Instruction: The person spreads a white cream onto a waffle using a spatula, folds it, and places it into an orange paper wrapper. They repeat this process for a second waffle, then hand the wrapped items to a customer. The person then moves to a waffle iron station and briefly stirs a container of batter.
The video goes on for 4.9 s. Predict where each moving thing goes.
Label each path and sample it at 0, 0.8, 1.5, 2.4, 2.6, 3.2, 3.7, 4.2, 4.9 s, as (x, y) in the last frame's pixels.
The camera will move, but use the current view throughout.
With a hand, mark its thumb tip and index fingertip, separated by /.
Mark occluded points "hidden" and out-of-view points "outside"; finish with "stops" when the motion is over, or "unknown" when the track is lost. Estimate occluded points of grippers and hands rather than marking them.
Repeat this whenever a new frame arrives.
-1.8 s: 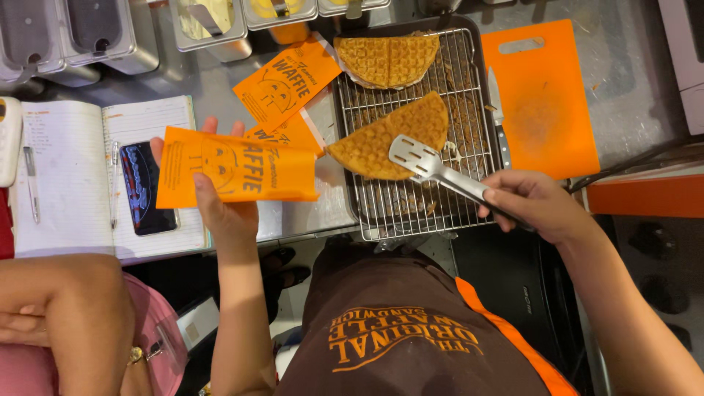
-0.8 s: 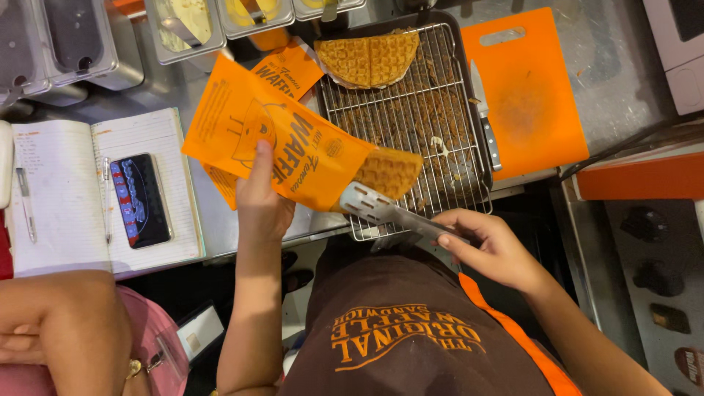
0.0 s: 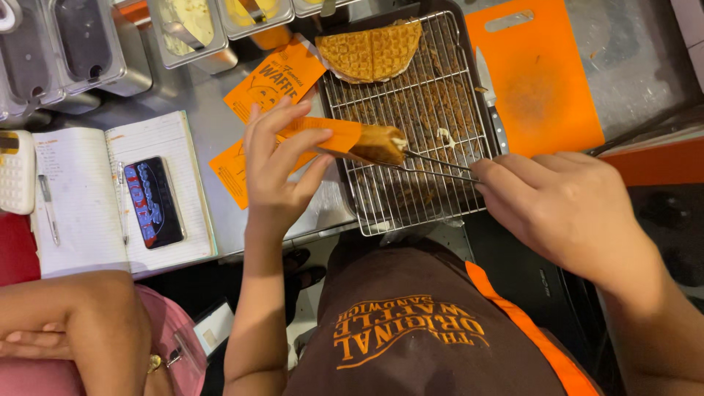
metal tongs: (440, 167) (428, 185) (401, 94) (456, 154) (455, 161) (440, 182) (431, 190) (411, 198) (440, 207)
folded waffle sandwich: (376, 144) (335, 178) (47, 178) (44, 127) (51, 150) (75, 229) (94, 291) stops
folded waffle sandwich: (368, 53) (368, 53) (354, 53) (410, 107) (408, 117) (390, 141) (380, 150) (363, 159) (394, 161)
orange paper wrapper: (313, 141) (307, 184) (138, 181) (141, 140) (149, 286) stops
orange paper wrapper: (233, 172) (233, 172) (233, 172) (233, 172) (233, 172) (253, 204) (251, 208) (263, 204) (296, 159)
left hand: (321, 160)/(317, 141) (305, 200)/(303, 170) (159, 204)/(126, 184) (150, 171)/(149, 152) (98, 229)/(97, 216) (140, 276)/(132, 256) (202, 273)/(208, 260) (297, 212)/(293, 215) (323, 172)/(322, 173)
right hand: (488, 190)/(487, 173) (492, 204)/(489, 175) (423, 109)/(422, 119) (489, 186)/(483, 180) (487, 194)/(480, 187) (472, 212)/(465, 204) (462, 218)/(455, 214) (445, 230)/(438, 229) (467, 240)/(464, 232)

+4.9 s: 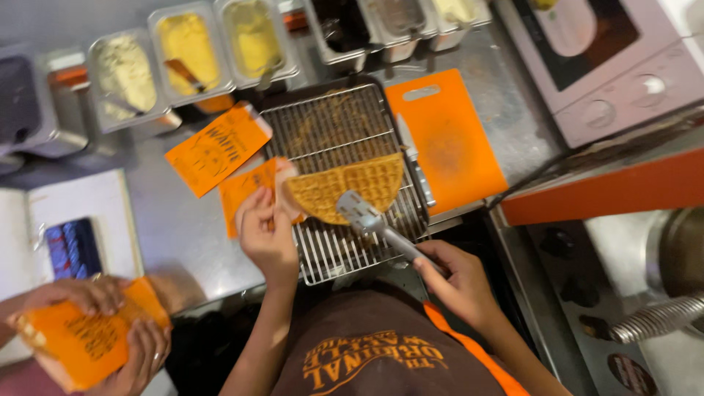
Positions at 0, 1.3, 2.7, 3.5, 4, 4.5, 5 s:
metal tongs: (391, 234) (388, 273) (383, 244) (332, 112) (343, 101) stops
folded waffle sandwich: (344, 190) (375, 202) (317, 213) (137, 220) (98, 197) hidden hidden
orange paper wrapper: (253, 196) (319, 201) (295, 218) (186, 196) (160, 174) hidden hidden
orange paper wrapper: (218, 148) (218, 148) (218, 148) (218, 148) (218, 148) (229, 132) (277, 202)
left hand: (280, 208)/(279, 210) (374, 231)/(368, 227) (221, 274)/(263, 279) (143, 279)/(161, 280) (67, 273)/(131, 232) (259, 147)/(243, 123) (302, 224)/(300, 195)
right hand: (417, 262)/(414, 255) (388, 271)/(383, 269) (443, 243)/(443, 217) (358, 125)/(350, 98) (403, 173)/(400, 147) (424, 200)/(421, 180) (419, 215)/(415, 194)

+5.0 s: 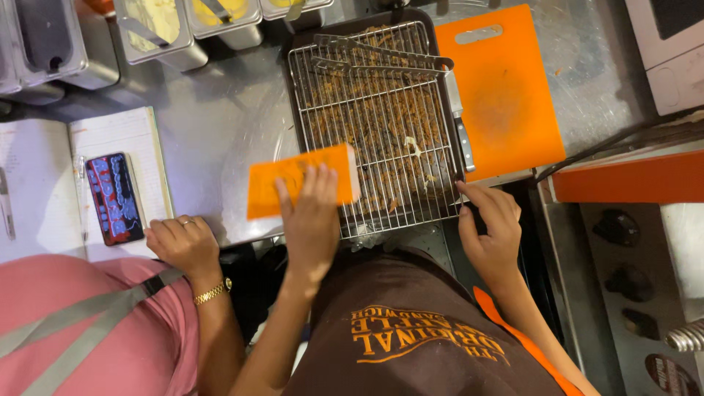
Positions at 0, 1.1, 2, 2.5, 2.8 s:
orange paper wrapper: (303, 181) (330, 220) stops
left hand: (328, 204)/(328, 172) (287, 180)/(268, 150) outside outside (154, 61)/(160, 30)
right hand: (463, 209)/(463, 185) (447, 220)/(458, 231) (443, 217)/(441, 194) (431, 216)/(427, 194) (418, 220)/(411, 200)

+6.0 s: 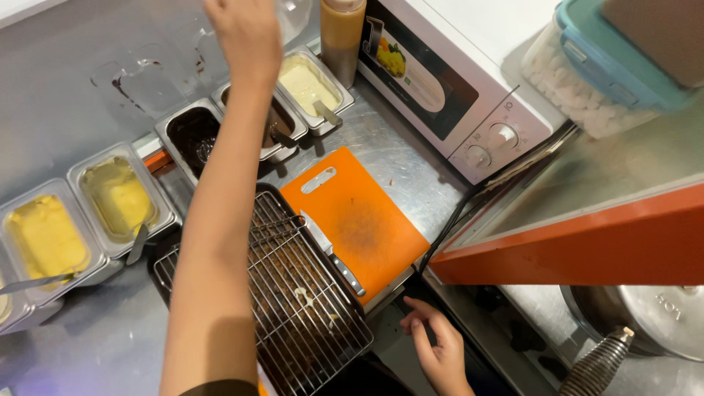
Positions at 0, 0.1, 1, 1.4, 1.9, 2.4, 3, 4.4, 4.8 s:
orange paper wrapper: (264, 383) (264, 383) (264, 383) (264, 383) outside outside outside stops
clear plastic lid: (288, 20) (311, 77) (301, 87) (298, 106) outside stops
left hand: (268, 16)/(276, 15) (293, 54)/(296, 51) (316, 116)/(318, 105) (330, 145)/(321, 116) outside outside outside (677, 371)/(644, 358) (700, 367)/(652, 360)
right hand: (414, 319)/(409, 300) (408, 318)/(402, 298) (405, 337)/(398, 320) (391, 352)/(383, 333) (372, 388)/outside outside outside outside outside

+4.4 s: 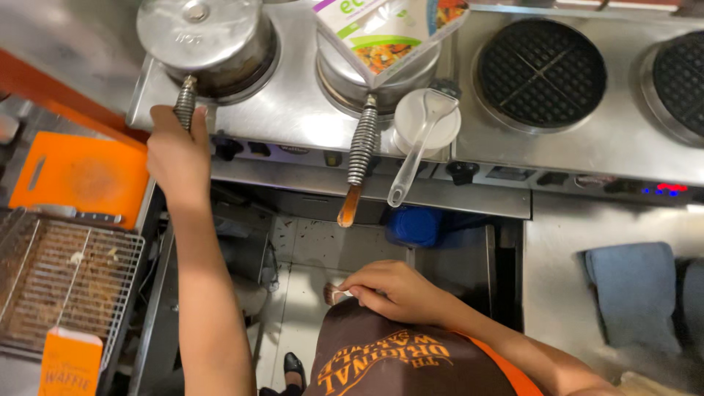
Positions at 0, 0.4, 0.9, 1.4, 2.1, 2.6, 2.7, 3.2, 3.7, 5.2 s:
steel waffle iron lid with coil handle: (200, 22) (200, 22) (200, 22) (200, 22) (200, 22) (200, 22) (200, 22) (200, 22) (190, 29) (114, 43)
left hand: (202, 110)/(175, 121) (200, 96)/(179, 118) (193, 105)/(170, 113) (178, 144)/(146, 122) (159, 167)/(151, 159) (193, 154)/(172, 152) (195, 154)/(175, 152) (188, 157)/(162, 150) (169, 130)/(135, 102) (179, 166)/(183, 170)
right hand: (355, 295)/(344, 289) (379, 292)/(368, 289) (346, 261)/(339, 260) (290, 210)/(277, 199) (324, 183)/(319, 178) (329, 183)/(324, 177) (330, 183)/(326, 177) (333, 187)/(326, 176) (313, 194)/(307, 183) (270, 206)/(258, 194)

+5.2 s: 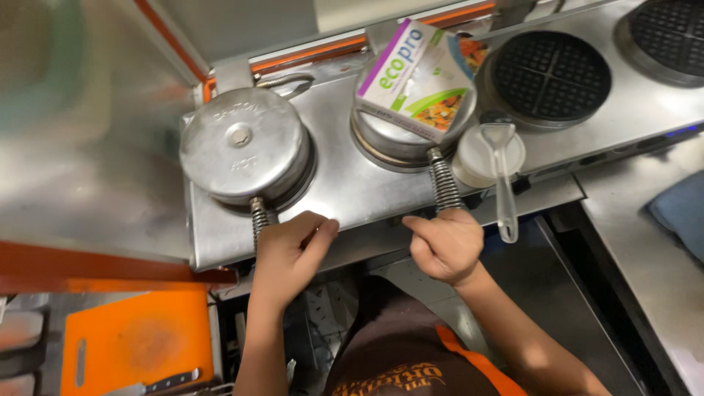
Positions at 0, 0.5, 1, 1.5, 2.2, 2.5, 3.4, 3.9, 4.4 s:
steel waffle iron lid with coil handle: (241, 141) (246, 141) (258, 140) (278, 147) (287, 157) (286, 157) (283, 159) (271, 155) (259, 149)
left hand: (327, 217)/(323, 224) (307, 214)/(313, 219) (285, 211)/(298, 215) (266, 212)/(283, 219) (264, 219)/(282, 227) (264, 222)/(281, 229) (262, 219)/(278, 230) (261, 216)/(277, 224) (265, 212)/(279, 219)
right hand: (418, 228)/(408, 218) (416, 227)/(405, 220) (423, 237)/(413, 228) (430, 253)/(421, 245) (435, 264)/(425, 254) (435, 264)/(426, 255) (435, 262)/(426, 254) (406, 256)/(420, 254) (407, 251)/(412, 252)

